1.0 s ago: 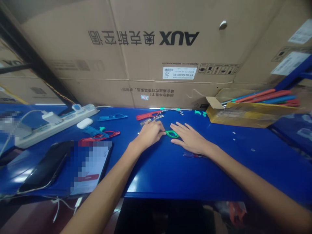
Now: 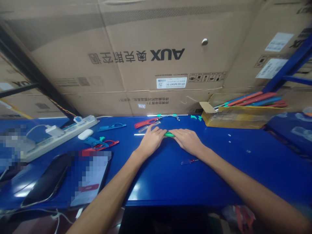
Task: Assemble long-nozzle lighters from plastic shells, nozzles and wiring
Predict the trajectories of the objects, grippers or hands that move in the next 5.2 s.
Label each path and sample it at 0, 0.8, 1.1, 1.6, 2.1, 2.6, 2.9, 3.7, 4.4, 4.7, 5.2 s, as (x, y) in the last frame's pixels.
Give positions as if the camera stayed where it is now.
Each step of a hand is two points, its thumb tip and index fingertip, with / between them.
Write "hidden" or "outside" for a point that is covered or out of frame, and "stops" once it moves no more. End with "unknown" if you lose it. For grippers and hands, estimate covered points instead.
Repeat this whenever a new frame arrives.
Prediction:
green long-nozzle lighter: (168, 135) (168, 131) (168, 131) (169, 133) (170, 134) (169, 133) (168, 135) (169, 141) (169, 144) (169, 143) (167, 140)
left hand: (166, 136)/(167, 132) (164, 135)/(164, 122) (159, 133)/(159, 130) (166, 137)/(165, 133) (167, 136)/(166, 134) (168, 136)/(168, 130) (172, 140)/(169, 133) (170, 147)/(171, 139) (178, 153)/(168, 143) (178, 151)/(169, 141) (175, 146)/(169, 139)
right hand: (173, 137)/(169, 132) (177, 134)/(180, 133) (179, 134)/(182, 133) (179, 136)/(182, 134) (177, 138)/(181, 135) (173, 137)/(171, 128) (182, 132)/(178, 126) (242, 143)/(252, 145) (249, 153)/(250, 154) (255, 147)/(257, 147) (188, 123)/(189, 125)

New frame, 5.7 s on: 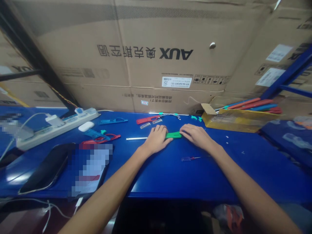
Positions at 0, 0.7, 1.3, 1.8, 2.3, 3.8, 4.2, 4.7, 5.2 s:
green long-nozzle lighter: (169, 135) (169, 135) (172, 141) (173, 141) (173, 141) (172, 139) stops
small red-handled screwdriver: (192, 159) (192, 159) (197, 123) (192, 127) stops
left hand: (173, 138)/(169, 135) (173, 138)/(168, 134) (177, 142)/(172, 139) (178, 143)/(173, 140) (179, 143)/(173, 140) (179, 140)/(173, 137) stops
right hand: (181, 132)/(180, 134) (183, 138)/(183, 135) (193, 124)/(194, 113) (192, 123)/(192, 116) (189, 124)/(190, 118) (190, 123)/(187, 119) (191, 122)/(189, 120) (192, 122)/(186, 115) (193, 121)/(190, 117)

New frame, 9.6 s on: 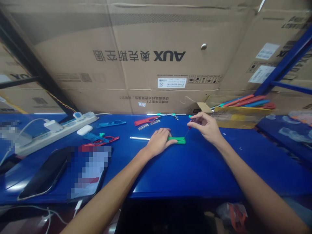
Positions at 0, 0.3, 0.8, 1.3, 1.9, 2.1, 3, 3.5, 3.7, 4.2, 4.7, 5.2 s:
green long-nozzle lighter: (171, 139) (171, 139) (171, 140) (172, 138) (163, 140) (168, 134) (188, 119) (189, 118) (189, 117) (190, 117) (225, 91) (230, 104)
small red-handled screwdriver: (189, 127) (187, 127) (186, 125) (187, 124) (176, 127) (173, 127) (179, 134) stops
left hand: (178, 142)/(171, 138) (178, 142)/(171, 138) (178, 142)/(170, 139) (171, 132)/(172, 127) (154, 119)/(156, 112) (141, 114)/(144, 107) (160, 135)/(163, 135) stops
right hand: (187, 124)/(190, 120) (187, 123)/(183, 119) (183, 128)/(184, 123) (181, 128)/(178, 126) (171, 141)/(169, 139) (174, 135)/(174, 133) (190, 123)/(191, 121) (191, 122)/(192, 119) (189, 120)/(191, 119) (193, 122)/(193, 119) (229, 92)/(231, 92) (233, 93)/(236, 95)

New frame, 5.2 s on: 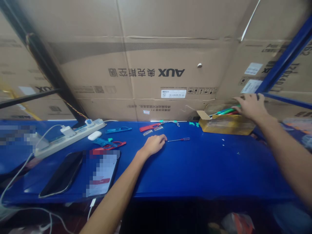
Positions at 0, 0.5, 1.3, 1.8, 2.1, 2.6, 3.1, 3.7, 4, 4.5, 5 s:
green long-nozzle lighter: (226, 112) (234, 107) stops
small red-handled screwdriver: (181, 140) (181, 140) (185, 137) (186, 137) (187, 137) (190, 137) (183, 136) stops
blue lighter shell half: (118, 130) (118, 130) (118, 130) (119, 131) (128, 128) (151, 116) (182, 143) stops
left hand: (163, 140)/(166, 140) (152, 128)/(150, 124) (133, 130)/(130, 126) (140, 130)/(133, 129) (139, 130)/(137, 129) (147, 124)/(148, 124) (175, 139)/(173, 137) (160, 122)/(161, 122) (158, 117)/(161, 117) (162, 129)/(164, 127) (162, 128)/(164, 124)
right hand: (228, 102)/(231, 104) (185, 130)/(182, 130) (187, 132)/(186, 136) (186, 133)/(186, 137) (188, 132)/(187, 135) (190, 130)/(188, 131) (183, 137)/(182, 134) (177, 140)/(174, 140) (186, 129)/(183, 127) (182, 133)/(179, 128) (181, 133)/(177, 129)

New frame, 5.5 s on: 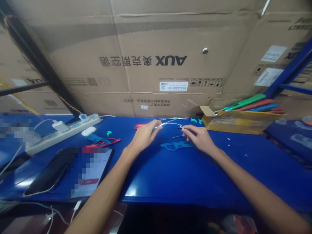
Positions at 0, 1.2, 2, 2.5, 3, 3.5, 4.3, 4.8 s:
blue lighter shell half: (175, 146) (173, 145) (172, 145) (173, 145) (172, 145) stops
metal nozzle with green collar and wiring: (158, 127) (164, 143) stops
left hand: (161, 128)/(162, 126) (162, 147)/(163, 146) (161, 140)/(164, 142) (162, 143)/(164, 142) stops
right hand: (183, 130)/(180, 132) (180, 145)/(181, 146) (178, 145)/(180, 147) (178, 145)/(180, 146) (178, 144)/(181, 146) (177, 144)/(179, 147) (182, 150)/(177, 149) (184, 154)/(178, 151)

